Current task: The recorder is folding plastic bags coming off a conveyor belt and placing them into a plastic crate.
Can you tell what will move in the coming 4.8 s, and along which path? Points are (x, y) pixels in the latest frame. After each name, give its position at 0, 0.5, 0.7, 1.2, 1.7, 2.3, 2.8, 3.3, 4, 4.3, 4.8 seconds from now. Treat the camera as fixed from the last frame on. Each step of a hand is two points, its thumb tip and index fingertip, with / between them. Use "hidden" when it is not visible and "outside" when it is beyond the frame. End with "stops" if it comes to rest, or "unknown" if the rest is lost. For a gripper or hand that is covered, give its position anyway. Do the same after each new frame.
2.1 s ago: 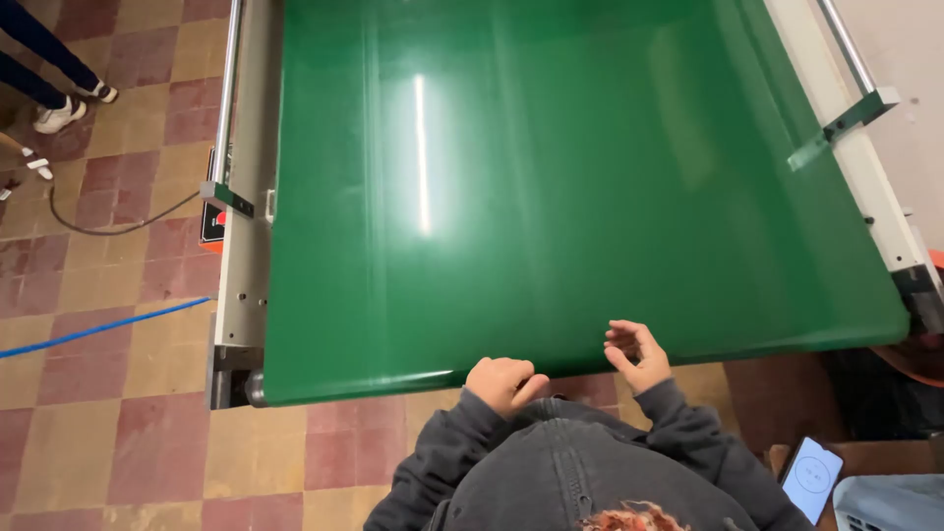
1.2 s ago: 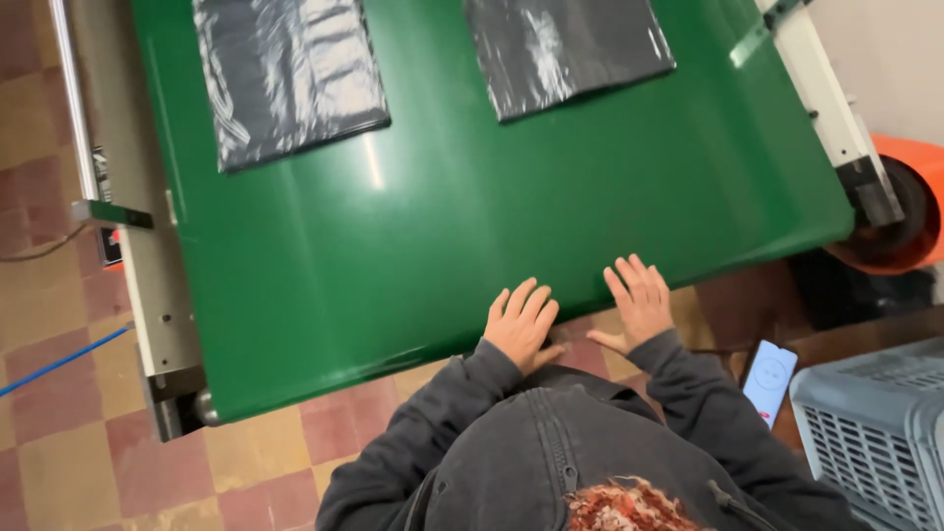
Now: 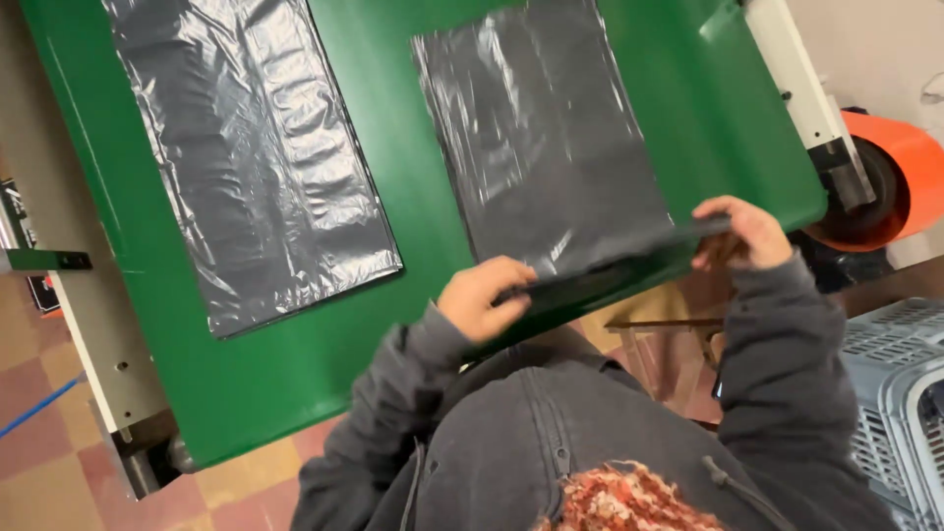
dark gray plastic bag: (549, 165) (552, 189) (551, 188) (542, 206) (550, 223) (594, 227) (615, 209) stops
dark gray plastic bag: (254, 148) (254, 148) (254, 148) (254, 148) (254, 148) (254, 148) (259, 205) (300, 238) (331, 178) (291, 193) (311, 209)
left hand: (522, 302)/(525, 280) (452, 158)/(444, 160) (458, 142)/(439, 138) (402, 234)/(468, 216) (494, 305)/(491, 299) (557, 227)/(539, 213) (338, 331)/(279, 277) (278, 369)/(277, 354) (270, 146)/(243, 136) (184, 210)/(251, 184) (297, 289)/(295, 278)
right hand: (744, 214)/(706, 219) (572, 102)/(583, 54) (559, 122)/(559, 77) (620, 207)/(614, 200) (610, 253)/(592, 227) (620, 259)/(624, 263) (381, 306)/(353, 257) (453, 283)/(451, 275) (366, 125)/(373, 105) (353, 186)/(338, 181) (323, 296)/(293, 260)

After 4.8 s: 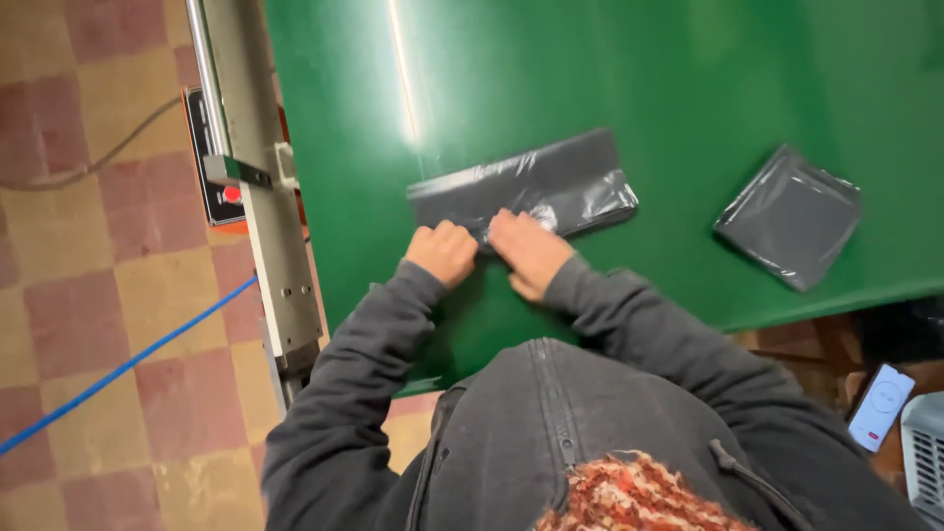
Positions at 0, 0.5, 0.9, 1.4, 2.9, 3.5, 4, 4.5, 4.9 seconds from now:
dark gray plastic bag: (789, 217) (789, 217) (789, 217) (763, 219) outside hidden hidden hidden hidden
dark gray plastic bag: (524, 189) (551, 220) (690, 248) (774, 215) outside hidden hidden hidden hidden
left hand: (470, 259)/(468, 248) (520, 211)/(489, 198) (673, 254)/(666, 238) (781, 203)/(749, 180) (824, 313)/(822, 304) (648, 332)/(641, 345) (484, 369)/(481, 371) (473, 360)/(465, 359) (539, 354)/(526, 346)
right hand: (513, 273)/(494, 235) (588, 241)/(584, 239) (730, 244)/(747, 228) (830, 213)/(880, 192) outside outside (700, 246)/(712, 234) (739, 279)/(756, 270) (790, 306)/(811, 301)

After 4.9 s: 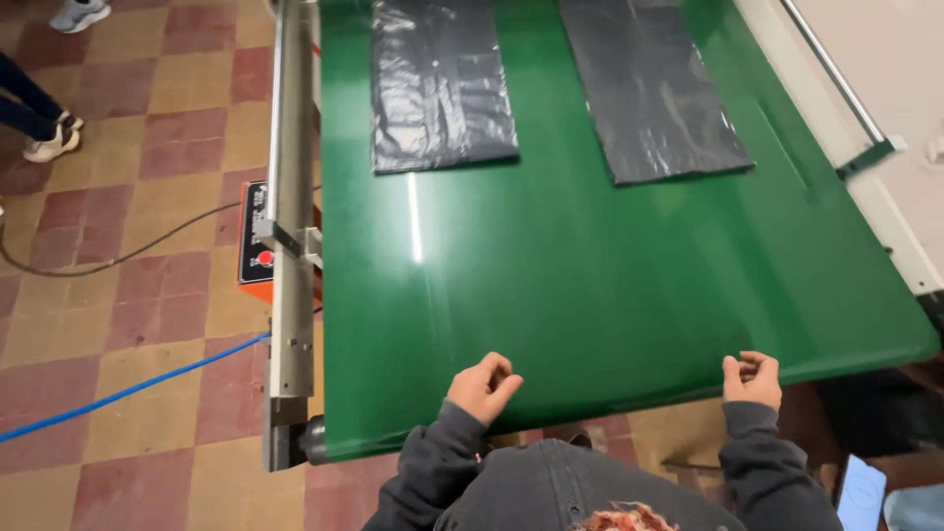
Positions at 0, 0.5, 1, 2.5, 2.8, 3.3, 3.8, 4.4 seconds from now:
dark gray plastic bag: (653, 86) (653, 86) (794, 207) (678, 176) (682, 209) (690, 237) (680, 276) (714, 310)
left hand: (516, 378)/(505, 373) (660, 414)/(670, 364) (711, 371)/(692, 309) (572, 205)/(606, 207) (514, 244)/(558, 237) (572, 255)/(561, 222) (581, 322)/(581, 278) (638, 286)/(649, 312)
right hand: (728, 357)/(745, 354) (786, 349)/(821, 351) (751, 273)/(772, 266) (679, 178)/(679, 165) (712, 261)/(712, 257) (685, 297)/(685, 277) (665, 293)/(686, 247) (694, 338)/(681, 336)

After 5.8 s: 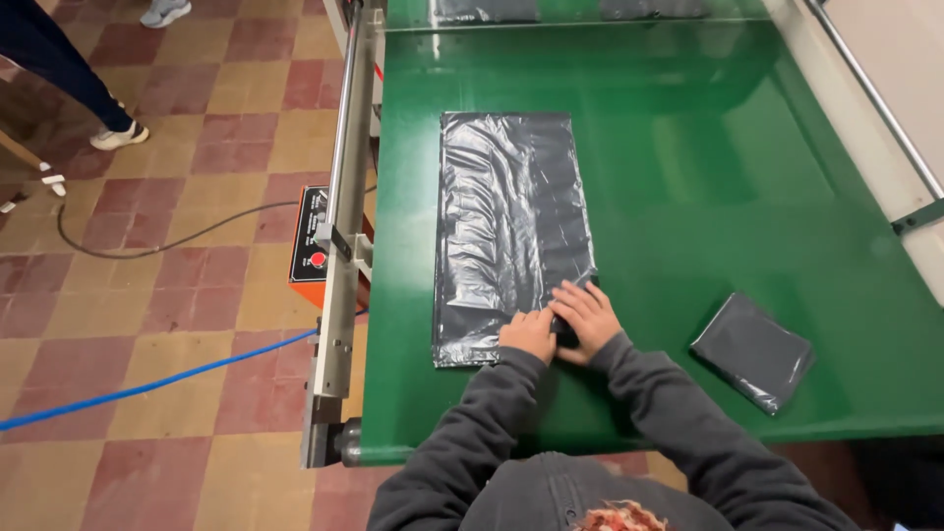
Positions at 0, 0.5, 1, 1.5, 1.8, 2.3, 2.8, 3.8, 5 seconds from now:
dark gray plastic bag: (512, 236) (560, 238) (576, 237) (566, 246) (566, 258) (600, 295) (630, 295) (758, 357) hidden
left hand: (551, 332)/(548, 316) (492, 308)/(488, 301) (509, 196)/(493, 188) (436, 235)/(488, 237) (487, 280)/(471, 257) (564, 295)/(565, 323) (607, 279)/(595, 269) (737, 337)/(727, 316) (568, 311)/(563, 308)
right hand: (560, 336)/(551, 302) (637, 294)/(633, 280) (607, 210)/(617, 188) (622, 261)/(617, 253) (613, 297)/(608, 287) (593, 361)/(581, 344) (627, 322)/(626, 321) (766, 355)/(815, 308) (766, 377)/(774, 360)

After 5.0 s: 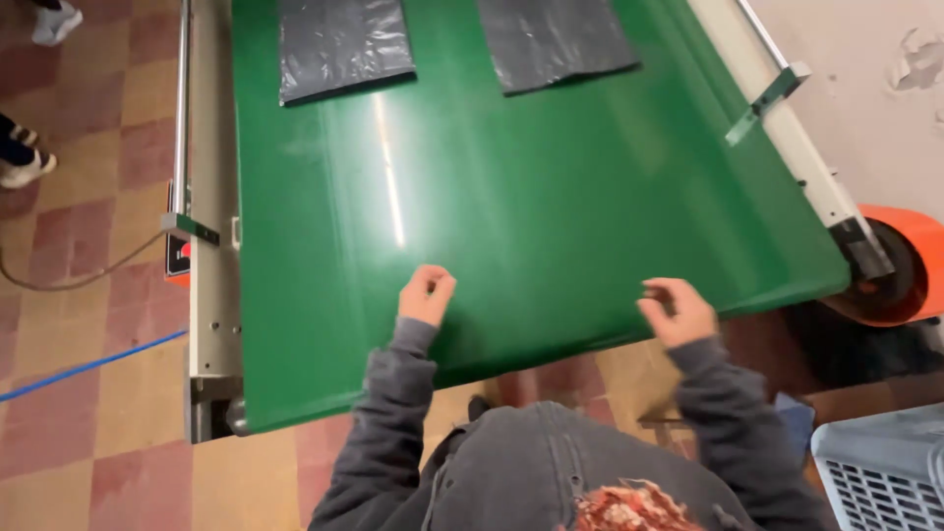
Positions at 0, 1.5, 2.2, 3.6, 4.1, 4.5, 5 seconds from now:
dark gray plastic bag: (558, 40) (553, 171) (534, 171) (587, 229) (564, 169) stops
dark gray plastic bag: (344, 44) (344, 44) (344, 44) (344, 44) (211, 97) (134, 142) (132, 107)
left hand: (448, 283)/(445, 280) (501, 247)/(505, 235) (495, 133)/(476, 130) (547, 224)/(539, 219) (413, 275)/(374, 232) (374, 252)/(367, 236) (287, 281)/(287, 273)
right hand: (644, 306)/(650, 288) (692, 220)/(674, 193) (560, 124)/(564, 101) (613, 252)/(611, 251) (465, 252)/(462, 227) (382, 250)/(363, 214) (465, 257)/(468, 251)

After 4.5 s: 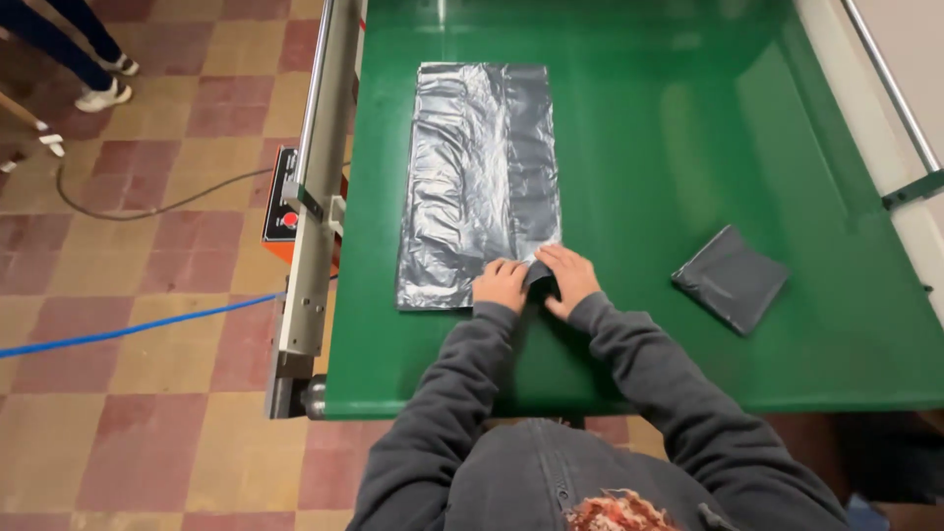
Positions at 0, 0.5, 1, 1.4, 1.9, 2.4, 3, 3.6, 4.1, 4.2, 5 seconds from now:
dark gray plastic bag: (730, 279) (730, 279) (730, 279) (730, 279) (730, 279) (730, 279) (730, 279) (722, 240) (838, 361) (863, 407) (936, 517)
dark gray plastic bag: (481, 184) (539, 240) (549, 250) (535, 232) (541, 235) (568, 263) (620, 274) (665, 247) (655, 328) (748, 386) (916, 516)
left hand: (529, 285)/(525, 267) (473, 308)/(471, 299) (499, 161)/(482, 157) (486, 163)/(522, 174) (496, 247)/(481, 215) (547, 221)/(551, 253) (624, 247)/(615, 231) (704, 225)/(674, 206) (807, 341)/(849, 338) (855, 389)/(906, 379) (781, 399)/(800, 369)
right hand: (550, 290)/(543, 251) (630, 316)/(633, 311) (603, 162)/(614, 137) (595, 163)/(593, 142) (611, 246)/(607, 232) (590, 295)/(581, 280) (656, 269)/(685, 259) (728, 248)/(775, 227) (801, 370)/(825, 331) (898, 468)/(941, 453) (903, 503)/outside

